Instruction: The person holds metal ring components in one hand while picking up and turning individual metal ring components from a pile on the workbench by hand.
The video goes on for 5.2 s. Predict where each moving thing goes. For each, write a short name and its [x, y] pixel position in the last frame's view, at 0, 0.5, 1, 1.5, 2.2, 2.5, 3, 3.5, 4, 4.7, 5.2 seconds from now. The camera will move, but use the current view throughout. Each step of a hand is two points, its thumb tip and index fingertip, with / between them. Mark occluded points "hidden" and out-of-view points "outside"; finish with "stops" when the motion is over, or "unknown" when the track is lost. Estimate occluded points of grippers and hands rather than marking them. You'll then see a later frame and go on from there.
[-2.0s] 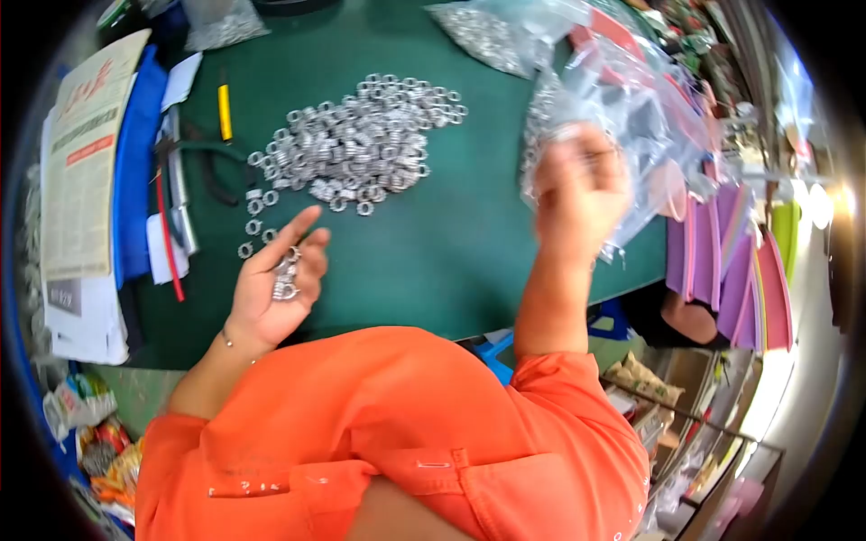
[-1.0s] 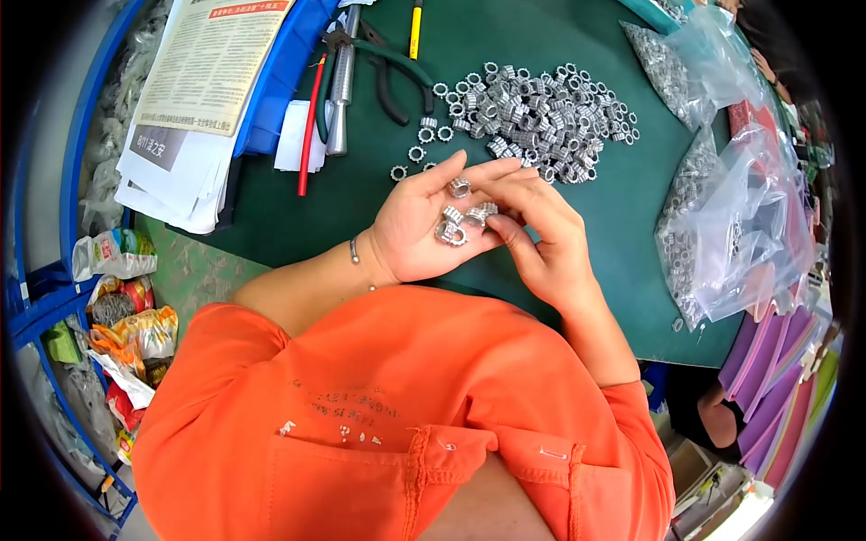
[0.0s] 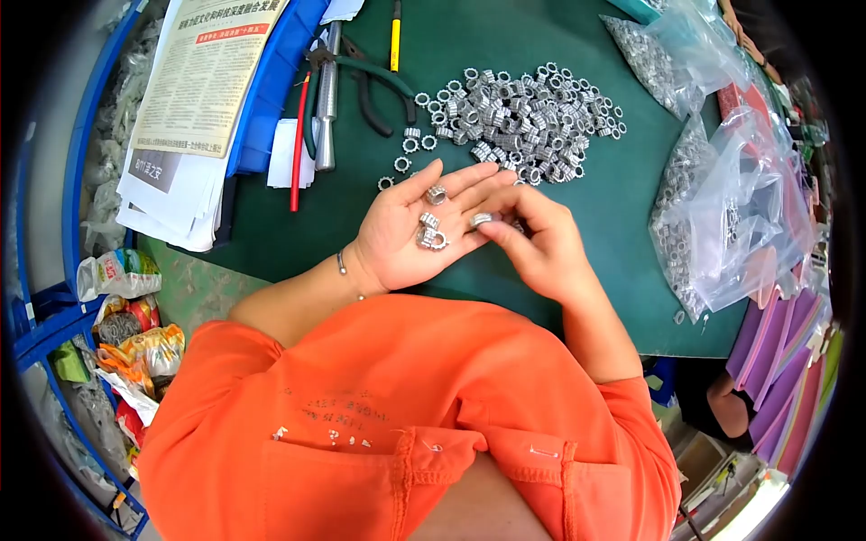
small handful of metal rings: [432, 233] [437, 239] [440, 236] [437, 233] [436, 234] [436, 238] [434, 235] [441, 241] [445, 242] [463, 215] hidden
ribbed metal ring: [480, 220] [525, 207] hidden hidden hidden hidden hidden hidden hidden hidden hidden
ribbed metal ring: [436, 195] [442, 199] [470, 195] [493, 195] [484, 192] [480, 190] [513, 194] hidden hidden hidden hidden
left hand: [440, 155]/[501, 167] [444, 162]/[500, 178] [445, 160]/[504, 175] [442, 156]/[504, 170] [435, 153]/[502, 166] [438, 151]/[507, 169] [435, 153]/[504, 167] [433, 154]/[501, 173] [431, 150]/[502, 167] [438, 151]/[506, 163] [407, 153]/[436, 123]
right hand: [488, 226]/[487, 214] [496, 208]/[489, 194] [485, 200]/[477, 188] [504, 188]/[484, 188] [492, 202]/[490, 189] [480, 204]/[489, 188] [526, 193]/[499, 187] [464, 234]/[455, 222] [448, 248]/[450, 233] [527, 211]/[515, 189] [581, 201]/[574, 192]

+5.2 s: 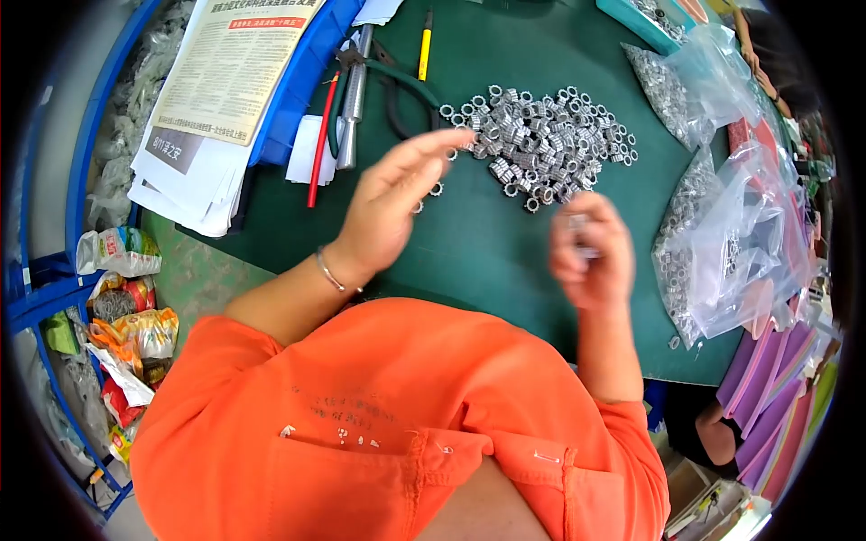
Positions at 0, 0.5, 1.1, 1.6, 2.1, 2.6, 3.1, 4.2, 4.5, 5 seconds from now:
large handful of metal rings: hidden hidden hidden hidden [539, 209] [527, 213] [528, 209] [485, 133] [462, 130] [456, 133]
ribbed metal ring: hidden hidden hidden [599, 169] [622, 211] hidden hidden hidden hidden hidden
left hand: [434, 162]/[463, 136] [480, 227]/[484, 142] [539, 250]/[579, 194] [542, 236]/[559, 203] [539, 218]/[553, 198] [531, 219]/[545, 198] [529, 212]/[536, 198] [482, 89]/[481, 108] [455, 89]/[469, 101] [450, 93]/[467, 102]
right hand: [592, 222]/[586, 213] [751, 236]/[752, 234] [554, 241]/[581, 203] [601, 177]/[611, 168] [623, 218]/[625, 206] [601, 163]/[607, 148] [626, 203]/[626, 187] [593, 152]/[593, 137] [591, 168]/[590, 161] [619, 176]/[611, 172]

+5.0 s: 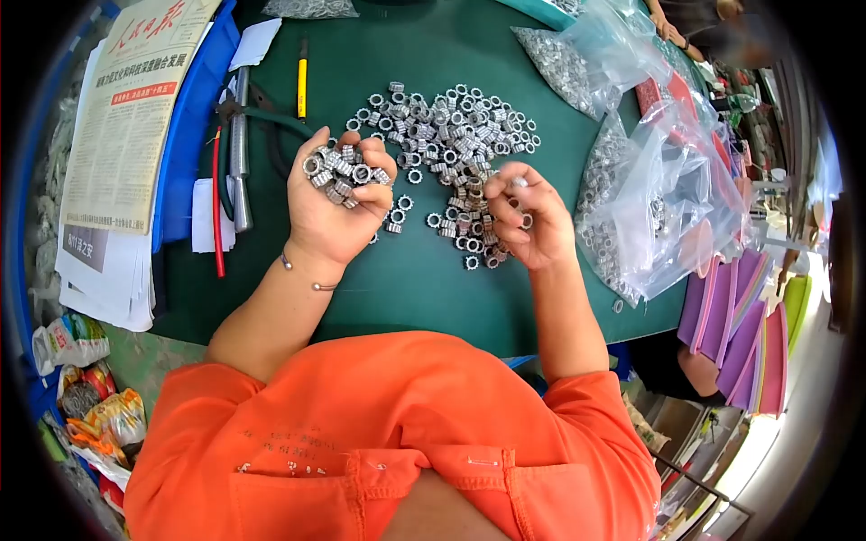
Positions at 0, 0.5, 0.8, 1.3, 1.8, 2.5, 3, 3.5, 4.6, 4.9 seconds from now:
large handful of metal rings: [340, 172] [336, 169] [336, 170] [330, 172] [331, 173] [328, 169] [325, 170] [315, 167] [307, 164] [305, 164]
ribbed metal ring: hidden [474, 148] [500, 158] hidden hidden hidden hidden hidden hidden hidden
left hand: [327, 130]/[344, 138] [321, 129]/[329, 137] [324, 131]/[337, 136] [320, 129]/[328, 136] [322, 129]/[332, 136] [318, 126]/[327, 132] [314, 126]/[321, 132] [302, 121]/[308, 127] [297, 121]/[304, 124] [294, 122]/[301, 125]
right hand: [521, 174]/[511, 171] [482, 151]/[484, 142] [507, 157]/[492, 150] [463, 151]/[471, 144] [505, 171]/[492, 154] [462, 173]/[464, 162] [468, 185]/[460, 176] [483, 183]/[469, 175] [468, 174]/[450, 160] [483, 154]/[478, 166]

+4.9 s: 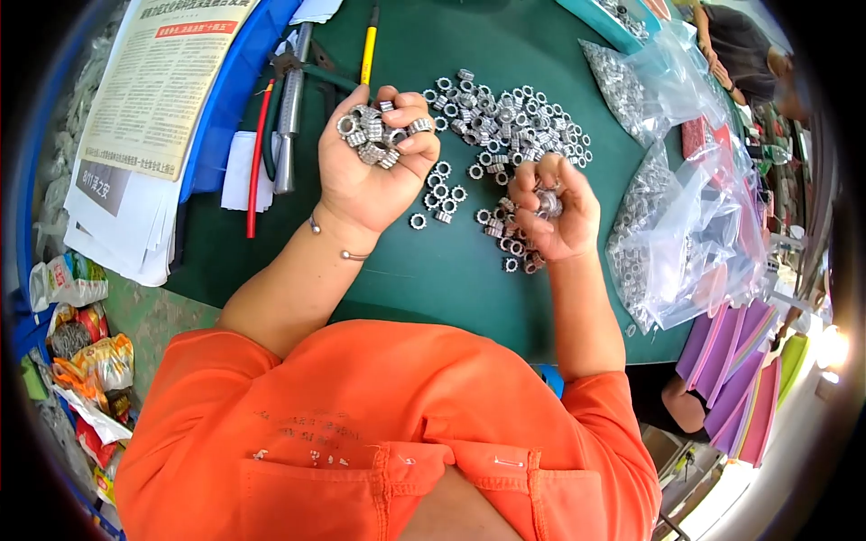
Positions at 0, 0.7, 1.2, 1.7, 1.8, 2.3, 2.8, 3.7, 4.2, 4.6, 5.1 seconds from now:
large handful of metal rings: [372, 135] [394, 146] [434, 178] [436, 179] [435, 179] [439, 182] [445, 184] [427, 166] [421, 179] stops
ribbed metal ring: hidden [525, 190] [504, 200] [515, 202] [518, 201] [558, 218] hidden hidden hidden hidden hidden
ribbed metal ring: hidden hidden hidden hidden hidden hidden hidden hidden [536, 269] [532, 276] [557, 285]
left hand: [366, 88]/[378, 93] [388, 98]/[403, 107] [434, 130]/[449, 142] [435, 131]/[449, 143] [434, 131]/[449, 143] [437, 133]/[453, 143] [446, 135]/[461, 151] [423, 114]/[449, 121] [420, 130]/[444, 139] stops
right hand: [551, 162]/[545, 173] [542, 186]/[512, 175] [500, 209]/[510, 194] [516, 212]/[518, 194] [527, 209]/[521, 189] [578, 214]/[569, 203] [693, 224]/[698, 218] [533, 249]/[542, 233] [580, 270]/[584, 262] [536, 271]/[552, 268] [553, 292]/[563, 278]

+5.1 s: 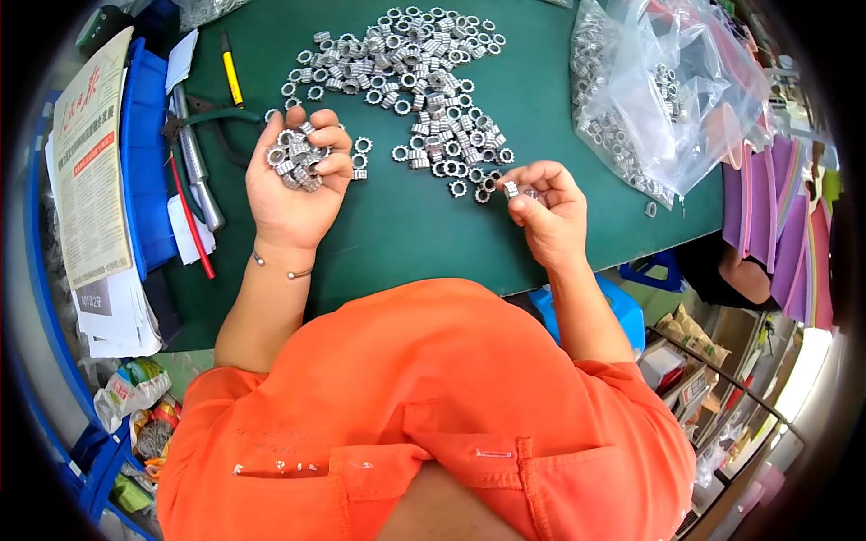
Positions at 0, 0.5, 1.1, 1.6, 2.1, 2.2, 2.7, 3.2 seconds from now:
ribbed metal ring: [510, 189] [528, 190] hidden hidden hidden hidden hidden hidden
ribbed metal ring: hidden hidden [501, 159] [501, 158] [547, 175] hidden hidden hidden
right hand: [510, 199]/[517, 178] [533, 200]/[533, 168] [506, 175]/[516, 157] [516, 157]/[518, 148] [543, 175]/[549, 158] [544, 173]/[546, 166] [501, 206]/[510, 185] [504, 196]/[501, 174]

